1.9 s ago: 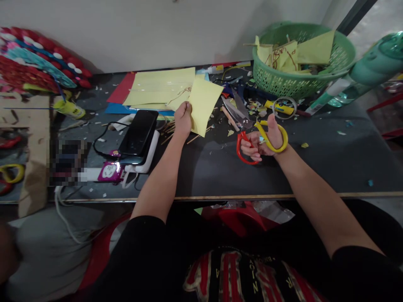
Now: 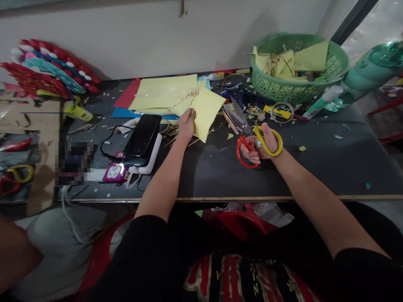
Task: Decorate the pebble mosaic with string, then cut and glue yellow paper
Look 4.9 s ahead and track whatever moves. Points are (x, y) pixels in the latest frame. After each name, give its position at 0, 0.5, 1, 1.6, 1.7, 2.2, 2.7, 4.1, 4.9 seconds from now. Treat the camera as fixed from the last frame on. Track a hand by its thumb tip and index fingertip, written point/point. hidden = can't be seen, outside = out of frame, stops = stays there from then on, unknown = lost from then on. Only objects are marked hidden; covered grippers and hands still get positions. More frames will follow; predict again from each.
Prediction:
scissors with red and yellow handles: (251, 136) (246, 138) (243, 129) (247, 135) (248, 135) (248, 135) hidden (253, 140) (257, 139)
trimmed yellow paper rectangle: (205, 112) (206, 117) (204, 113) (212, 124) (210, 127) (203, 129) (210, 134) hidden (212, 134)
left hand: (196, 109)/(193, 120) (195, 112)/(191, 120) (193, 111)/(191, 117) (210, 119)/(209, 115) (210, 121)/(208, 119) (204, 128)/(201, 126) (214, 122)/(214, 122) unknown
right hand: (263, 121)/(249, 152) (256, 130)/(241, 157) (248, 129)/(236, 148) (250, 139)/(238, 153) (253, 138)/(240, 154) (253, 131)/(244, 155) unknown

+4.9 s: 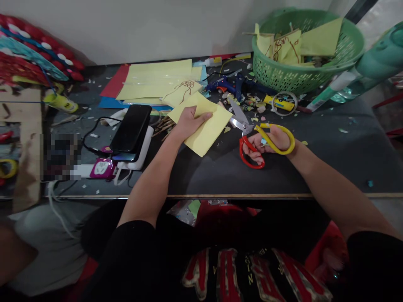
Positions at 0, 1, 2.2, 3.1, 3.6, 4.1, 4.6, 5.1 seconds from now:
trimmed yellow paper rectangle: (207, 128) (208, 126) (207, 124) (207, 122) (209, 127) (211, 126) (212, 133) (212, 135)
left hand: (213, 116)/(208, 117) (212, 115)/(206, 118) (209, 115)/(205, 115) (205, 108)/(202, 114) (208, 111)/(206, 113) (209, 110)/(206, 114) (215, 120)/(209, 123) (214, 120)/(208, 123)
right hand: (269, 125)/(261, 151) (267, 129)/(251, 150) (258, 129)/(257, 149) (266, 128)/(252, 152) (271, 129)/(252, 154) (271, 128)/(253, 155) (265, 130)/(251, 155) (271, 130)/(252, 156)

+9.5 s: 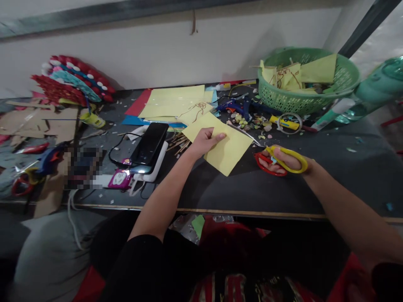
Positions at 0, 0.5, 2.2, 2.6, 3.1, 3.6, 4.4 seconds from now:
scissors with red and yellow handles: (268, 152) (267, 154) (263, 157) (272, 146) (311, 164) (321, 164) (345, 165)
trimmed yellow paper rectangle: (227, 148) hidden (228, 158) (221, 142) (200, 123) (210, 129) (208, 127)
small yellow paper sheet: (201, 124) (201, 124) (201, 124) (201, 124) (201, 124) (201, 124) (199, 141)
right hand: (273, 150)/(266, 167) (278, 152)/(265, 169) (254, 158)/(260, 169) (266, 144)/(263, 158) (303, 167)/(311, 162) unknown

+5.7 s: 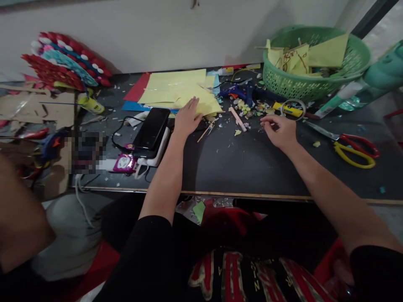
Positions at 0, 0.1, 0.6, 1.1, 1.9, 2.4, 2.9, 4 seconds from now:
trimmed yellow paper rectangle: (201, 101) (199, 99) (202, 99) (232, 142) (235, 145) stops
blue-handled pliers: (266, 96) (266, 96) (266, 96) (266, 96) (261, 92) (226, 93) (191, 94) (196, 96)
left hand: (202, 116)/(201, 100) (195, 114)/(197, 103) (209, 115)/(216, 109) (252, 149)/(259, 146) (245, 152)/(252, 137) (247, 154)/(252, 139) (247, 155)/(248, 138) (242, 142)/(241, 143)
right hand: (266, 123)/(260, 121) (266, 124)/(260, 121) (263, 125)/(256, 126) (249, 139)/(248, 138) (240, 107)/(245, 106) unknown

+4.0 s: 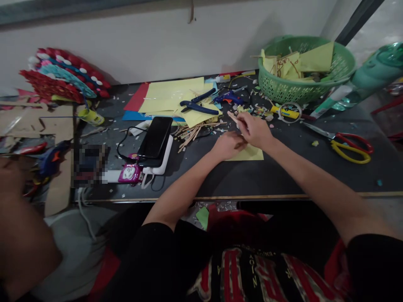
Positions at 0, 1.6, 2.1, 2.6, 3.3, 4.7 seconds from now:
trimmed yellow paper rectangle: (244, 149) (273, 96) (264, 103) (265, 104) (267, 105) (269, 106)
left hand: (245, 144)/(244, 145) (239, 135)/(243, 125) (241, 141)/(248, 131) (225, 129)/(224, 119) (222, 155)/(220, 155) (223, 155)/(220, 157)
right hand: (238, 123)/(235, 121) (285, 104)/(279, 113) (277, 108)/(270, 112) unknown

